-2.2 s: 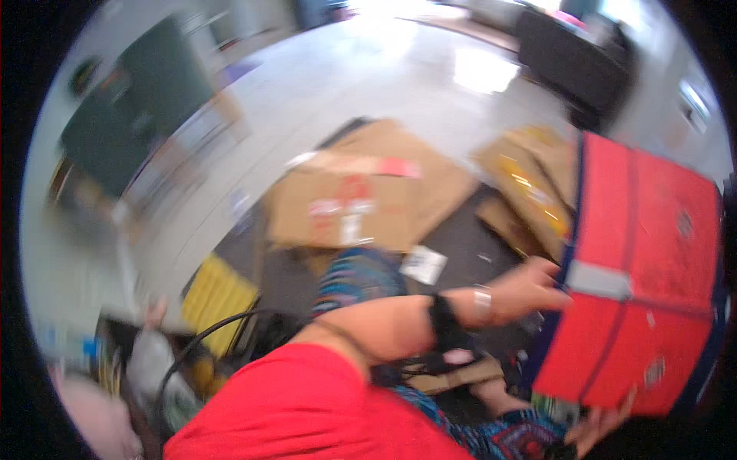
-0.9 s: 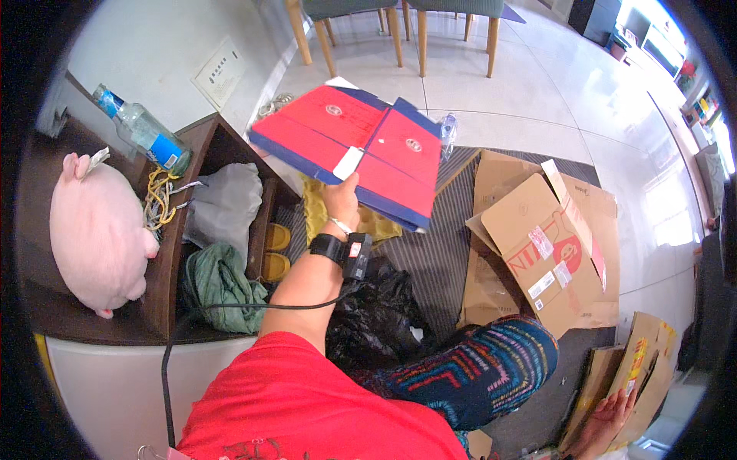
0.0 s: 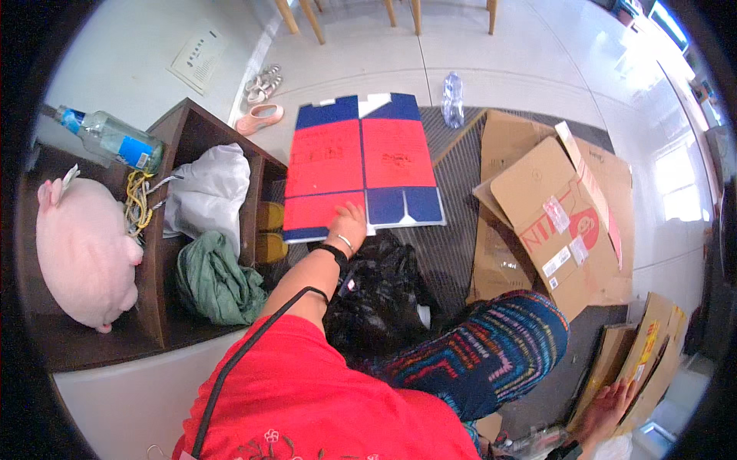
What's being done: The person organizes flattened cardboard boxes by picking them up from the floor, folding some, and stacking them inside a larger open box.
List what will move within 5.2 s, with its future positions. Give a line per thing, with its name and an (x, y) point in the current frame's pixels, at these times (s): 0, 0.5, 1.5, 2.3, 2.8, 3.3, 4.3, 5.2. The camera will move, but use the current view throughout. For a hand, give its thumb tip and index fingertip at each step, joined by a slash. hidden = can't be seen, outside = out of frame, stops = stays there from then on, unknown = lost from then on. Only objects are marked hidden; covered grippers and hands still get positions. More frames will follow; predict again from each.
red and navy flattened box: (362, 163) (366, 157) (386, 154) stops
flattened brown box with red face logo: (550, 221) (550, 221) (561, 218) (549, 204) (545, 206) (564, 188) (634, 346) (523, 426)
plain brown flattened cardboard: (662, 362) (662, 362) (662, 362) (656, 380) (640, 378) (589, 364) (565, 313) (569, 292)
left hand: (353, 221)/(355, 205) (349, 216)/(344, 208) (503, 207)/(509, 220) (488, 193)/(490, 201) (491, 186)/(495, 190) (501, 173)/(507, 173) (601, 276)/(597, 286) (529, 277)/(526, 258)
right hand: (626, 389)/(636, 377) (613, 407)/(620, 400) (609, 377)/(611, 374) (618, 415)/(618, 414) (586, 422)/(585, 415) (516, 421)/(522, 412) (570, 429)/(574, 416) outside

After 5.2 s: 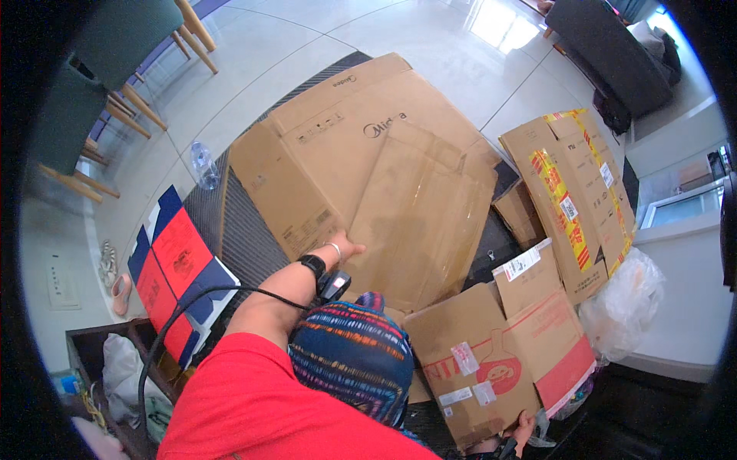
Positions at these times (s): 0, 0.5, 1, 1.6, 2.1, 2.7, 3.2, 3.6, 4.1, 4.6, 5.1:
flattened brown box with red face logo: (501, 351) (486, 357) (506, 325) stops
plain brown flattened cardboard: (417, 219) (351, 135) (499, 178) (536, 228) (563, 297) (485, 307) (449, 291) (439, 280) (425, 278) (417, 263) (421, 269)
large Midea cardboard box: (346, 155) (346, 155) (346, 155) (346, 155) (357, 157) (369, 147) (372, 144) (376, 145) (375, 141) stops
left hand: (360, 245)/(346, 232) (293, 177)/(286, 160) (424, 192)/(432, 160) (463, 227)/(475, 207) (388, 248)/(391, 215) (368, 205)/(360, 202) (364, 199)/(355, 198) (365, 209)/(355, 206) (368, 212)/(360, 210) stops
right hand: (526, 412)/(528, 405) (518, 415)/(518, 416) (568, 283)/(563, 252) (578, 319)/(572, 302) (588, 377)/(593, 363) (544, 359)/(547, 340) (524, 319)/(522, 305) (509, 296)/(509, 283) (498, 272)/(494, 264) (486, 240)/(502, 220) (511, 315)/(515, 310)

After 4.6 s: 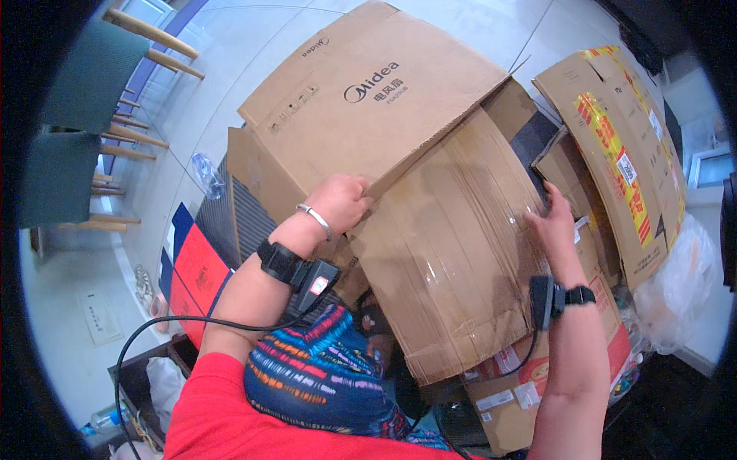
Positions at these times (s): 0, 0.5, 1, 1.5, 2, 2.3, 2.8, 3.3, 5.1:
plain brown flattened cardboard: (447, 247) (454, 251) (474, 230) (452, 228) (451, 230) (461, 232) (438, 219) (456, 214) (438, 245)
large Midea cardboard box: (359, 112) (354, 112) (355, 112) (360, 125) (351, 122) (367, 110) (366, 118) (371, 120) (385, 118)
left hand: (370, 201)/(365, 197) (367, 196)/(363, 194) (368, 195)/(365, 192) (336, 269)/(321, 216) (332, 271)/(324, 245) (296, 273)/(311, 251) (300, 269)/(321, 246) (337, 259)/(360, 238) (363, 263)/(390, 244)
right hand: (528, 214)/(546, 185) (560, 309)/(566, 298) (543, 278)/(534, 269) (509, 266)/(498, 258) (505, 248)/(497, 238) (514, 252)/(508, 241) (461, 269)/(462, 266) (460, 254)/(465, 247) (440, 254)/(446, 246)

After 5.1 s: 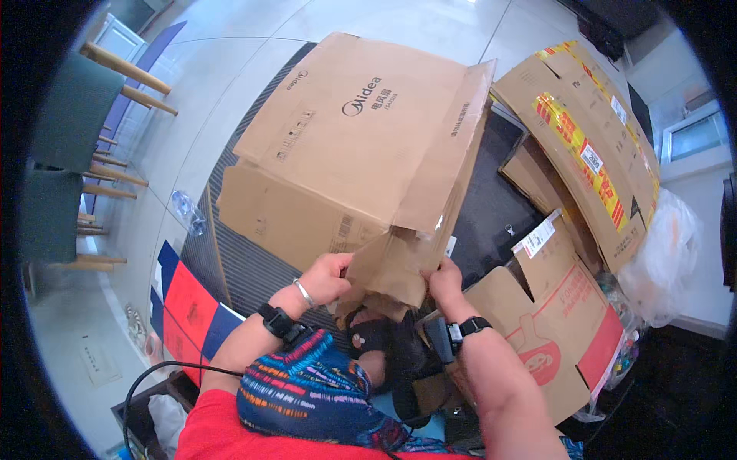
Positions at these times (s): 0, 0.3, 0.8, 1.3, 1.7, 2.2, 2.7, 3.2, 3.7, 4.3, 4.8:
flattened brown box with red face logo: (541, 328) (541, 328) (541, 328) (541, 328) (541, 328) (525, 324) (528, 300) (509, 321) (501, 290) (485, 286) (487, 291)
plain brown flattened cardboard: (420, 259) (415, 266) (405, 256) (413, 267) hidden hidden hidden hidden hidden hidden hidden
left hand: (351, 284)/(374, 263) (349, 287)/(370, 267) (349, 283)/(371, 263) (350, 287)/(370, 269) (353, 259)/(374, 232) unknown
right hand: (423, 267)/(428, 259) (430, 263)/(434, 261) (407, 260)/(410, 252) (382, 291)/(392, 291) (606, 329)/(617, 321) (590, 367)/(574, 363) (572, 368)/(576, 361) (551, 375)/(547, 363) (541, 316)/(573, 297) (482, 320)/(505, 293) (525, 337)/(535, 334)

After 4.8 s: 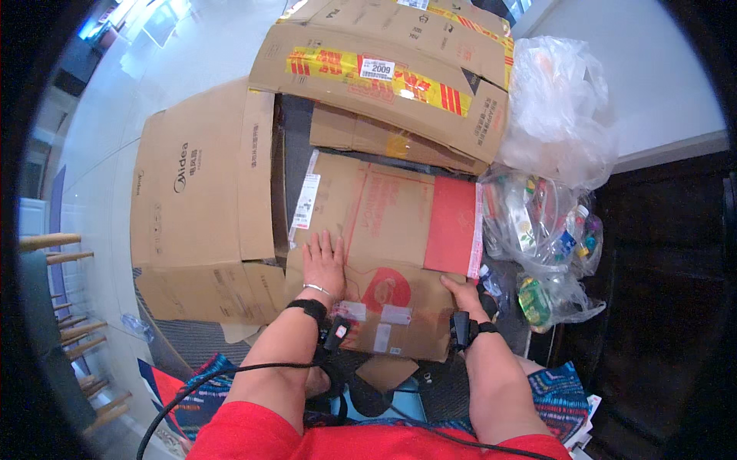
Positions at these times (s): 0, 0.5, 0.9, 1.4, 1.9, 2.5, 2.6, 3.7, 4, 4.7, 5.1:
flattened brown box with red face logo: (386, 253) (381, 251) (381, 252) (391, 258) (406, 271) (356, 250) (354, 248) (323, 230) (317, 237) (321, 246) (316, 244)
large Midea cardboard box: (205, 201) (205, 201) (205, 201) (205, 201) (192, 199) (164, 211) (164, 213) (161, 230) (160, 232) (187, 231) (168, 248)
left hand: (348, 280)/(339, 236) (347, 286)/(335, 238) (346, 281)/(335, 240) (302, 227)/(271, 201) (234, 240)/(235, 238) (180, 290)/(184, 281) (179, 293)/(182, 284) (175, 315)/(183, 302) (183, 312)/(189, 302) (249, 352)/(218, 336) (198, 371)/(198, 356)
right hand: (447, 278)/(462, 267) (453, 265)/(449, 268) (449, 268)/(449, 269) (463, 269)/(467, 256) (496, 281)/(500, 264) (476, 233)/(474, 213) (473, 227)/(469, 208) (381, 158)/(390, 151) (363, 149)/(368, 157) (353, 146)/(363, 156) (361, 137)/(364, 162)

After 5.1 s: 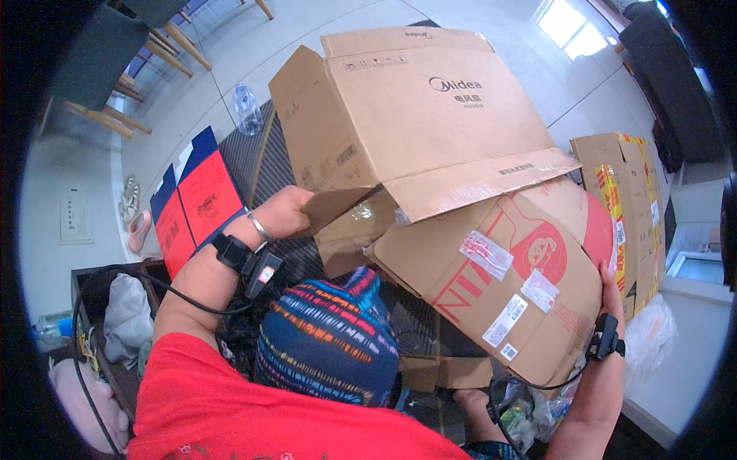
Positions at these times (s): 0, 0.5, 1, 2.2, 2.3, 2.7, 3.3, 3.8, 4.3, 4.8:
flattened brown box with red face logo: (507, 264) (500, 281) (496, 268) (498, 285) (498, 290) (496, 278) (501, 277) (536, 277) (551, 230) hidden
large Midea cardboard box: (420, 121) (422, 114) (406, 117) (446, 146) (445, 147) (444, 151) (450, 154) (456, 159) (456, 160) (466, 150)
left hand: (306, 222)/(326, 213) (334, 219)/(336, 212) (331, 195)/(334, 187) (352, 104)/(320, 75) (355, 109)/(324, 79) (357, 110)/(332, 88) (358, 109)/(332, 88) (341, 104)/(328, 98) (354, 99)/(345, 107) (339, 103)/(334, 104)
right hand: (605, 259)/(584, 265) (592, 290)/(571, 287) (586, 291)/(568, 287) (534, 304)/(523, 298) (531, 306)/(527, 299) (512, 283)/(508, 278) (526, 282)/(511, 275) (568, 278)/(551, 270) (532, 243)/(517, 239) (544, 228)/(526, 223)

